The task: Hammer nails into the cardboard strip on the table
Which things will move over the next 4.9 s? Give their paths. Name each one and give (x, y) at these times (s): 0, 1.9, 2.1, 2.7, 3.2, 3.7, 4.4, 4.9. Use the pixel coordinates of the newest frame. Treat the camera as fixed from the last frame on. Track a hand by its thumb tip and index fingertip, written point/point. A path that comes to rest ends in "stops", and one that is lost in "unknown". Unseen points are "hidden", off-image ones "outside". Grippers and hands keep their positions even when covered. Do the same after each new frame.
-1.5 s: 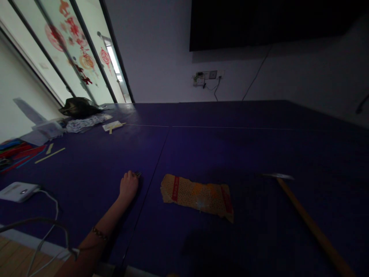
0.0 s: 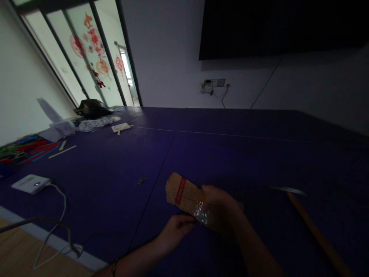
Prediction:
brown cardboard strip with red stripes: (199, 205) (143, 156) (140, 158) stops
wooden-handled hammer: (314, 229) (310, 222) (312, 224) (218, 212) (166, 186) (148, 178) (151, 178) (151, 177)
left hand: (193, 227)/(195, 223) (140, 159)/(135, 155) (153, 174)/(153, 166) (217, 232)/(215, 203) (165, 198)/(166, 186) (153, 178)/(151, 176) stops
right hand: (205, 211)/(198, 195) (293, 211)/(305, 216) (292, 208)/(303, 214) (217, 182)/(216, 187) (174, 177)/(177, 178) (196, 220)/(196, 219) (203, 224)/(202, 222) (203, 224)/(203, 222)

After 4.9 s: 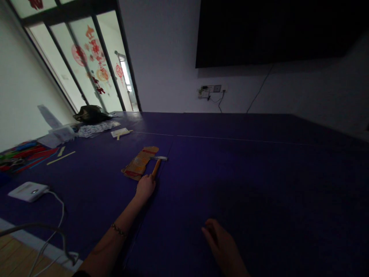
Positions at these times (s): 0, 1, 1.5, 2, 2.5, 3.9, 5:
left hand: (154, 182)/(152, 180) (199, 254)/(208, 232) (203, 263)/(211, 235) (201, 265)/(212, 238) (202, 263)/(211, 237) (203, 262)/(212, 239) (200, 257)/(207, 230)
right hand: (204, 229)/(204, 227) (194, 260)/(196, 264) (197, 264)/(189, 245) (194, 263)/(186, 249) (194, 263)/(186, 249) (197, 263)/(185, 245) (199, 261)/(190, 237)

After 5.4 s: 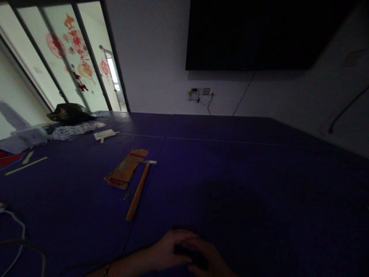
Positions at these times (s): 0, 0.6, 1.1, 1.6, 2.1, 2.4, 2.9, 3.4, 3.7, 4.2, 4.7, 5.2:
right hand: (191, 274)/(183, 248) (191, 269)/(182, 249) stops

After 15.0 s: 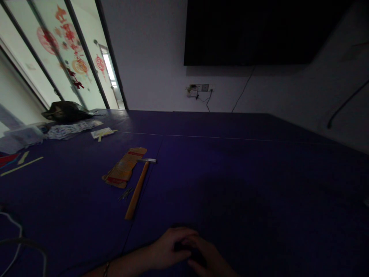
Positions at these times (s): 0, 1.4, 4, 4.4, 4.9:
left hand: (189, 258)/(199, 237) (189, 258)/(199, 236) (188, 255)/(201, 245) stops

